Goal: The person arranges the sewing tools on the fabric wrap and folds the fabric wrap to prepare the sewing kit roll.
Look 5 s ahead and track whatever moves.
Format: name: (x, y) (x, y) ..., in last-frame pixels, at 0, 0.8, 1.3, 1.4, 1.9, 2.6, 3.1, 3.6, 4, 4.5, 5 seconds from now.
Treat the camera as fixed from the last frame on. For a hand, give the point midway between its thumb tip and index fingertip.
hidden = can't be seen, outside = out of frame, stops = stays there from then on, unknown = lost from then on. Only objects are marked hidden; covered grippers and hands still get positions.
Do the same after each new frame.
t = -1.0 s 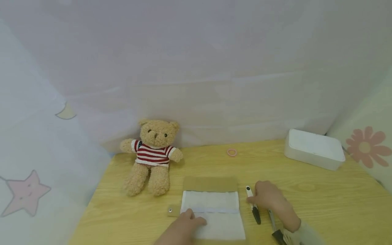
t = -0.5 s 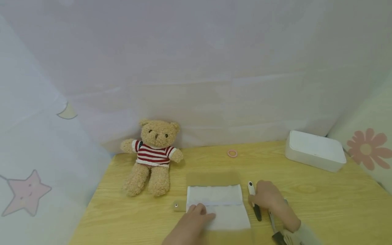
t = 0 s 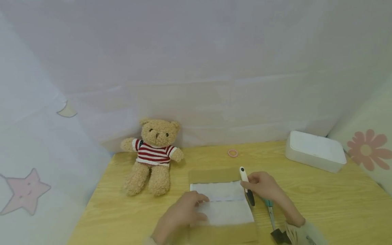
white thread snips with black cap: (247, 186) (215, 183) (210, 181) (209, 181) (205, 180) (197, 183) (196, 190) (194, 196) (194, 200) (197, 203) (197, 203)
left hand: (203, 211) (188, 203) (189, 204) (188, 204) (188, 204) (188, 205) (187, 203) (186, 202) (187, 201) (187, 201) (196, 197)
right hand: (238, 184) (210, 180) (206, 177) (206, 177) (202, 178) (195, 179) (192, 180) (190, 187) (191, 191) (205, 175) (238, 167)

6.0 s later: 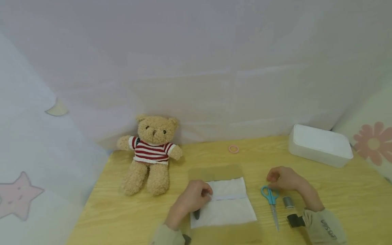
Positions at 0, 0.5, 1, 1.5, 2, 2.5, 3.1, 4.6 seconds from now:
blue-handled scissors: (272, 203) (272, 202) (269, 198) (265, 187) (243, 174) (232, 175) (229, 176) (220, 191)
right hand: (263, 185) (268, 190) (263, 183) (262, 173) (243, 160) (231, 162) (229, 162) (218, 178)

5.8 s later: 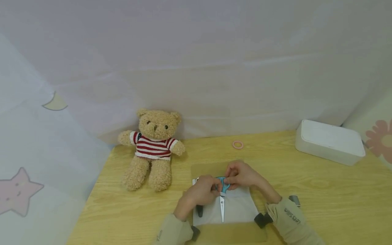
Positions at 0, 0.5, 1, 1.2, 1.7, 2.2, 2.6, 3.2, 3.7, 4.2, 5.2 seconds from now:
blue-handled scissors: (222, 195) (223, 196) (227, 207) stops
gray thread spool: (295, 201) (295, 201) (295, 201) (295, 201) (295, 201) (295, 201) (296, 202) (295, 200) (285, 190) (262, 183) (239, 181)
left hand: (214, 193) (214, 194) (212, 195) (214, 194) (226, 193) (227, 194) (226, 195) (226, 195) (225, 194) (225, 196) (226, 198)
right hand: (220, 181) (221, 182) (233, 175) (247, 172) (276, 176) (289, 191) (286, 197) (284, 195) (276, 184) (255, 178) (233, 179)

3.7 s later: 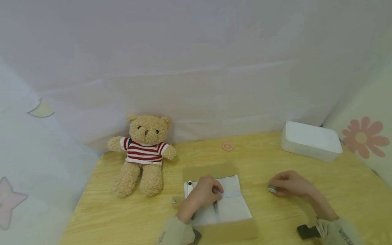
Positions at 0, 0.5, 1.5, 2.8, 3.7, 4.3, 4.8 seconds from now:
gray thread spool: (273, 188) (251, 182) (229, 181) (226, 188) (226, 192) stops
right hand: (264, 183) (244, 178) (224, 180) (221, 186) (221, 187) stops

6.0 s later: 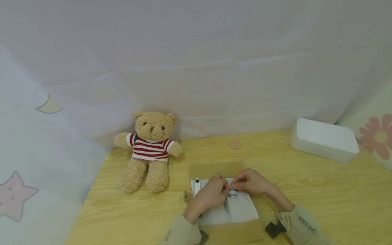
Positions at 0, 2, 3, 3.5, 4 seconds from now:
tan fabric wrap with white lining: (223, 199) (223, 199) (227, 198) (236, 201) (236, 198)
gray thread spool: (233, 193) (247, 210) stops
right hand: (228, 188) (234, 163) (258, 180) (276, 205) (277, 219)

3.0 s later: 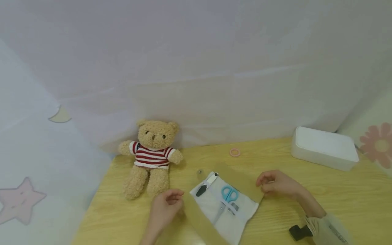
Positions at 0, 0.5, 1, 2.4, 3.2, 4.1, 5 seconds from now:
tan fabric wrap with white lining: (225, 206) (234, 209) (235, 206) (234, 205) stops
left hand: (178, 199) (190, 185) (193, 176) (201, 233) (196, 208) (198, 200) (207, 206)
right hand: (256, 188) (274, 214) (275, 228) (273, 231) (271, 210) (261, 203) (255, 206)

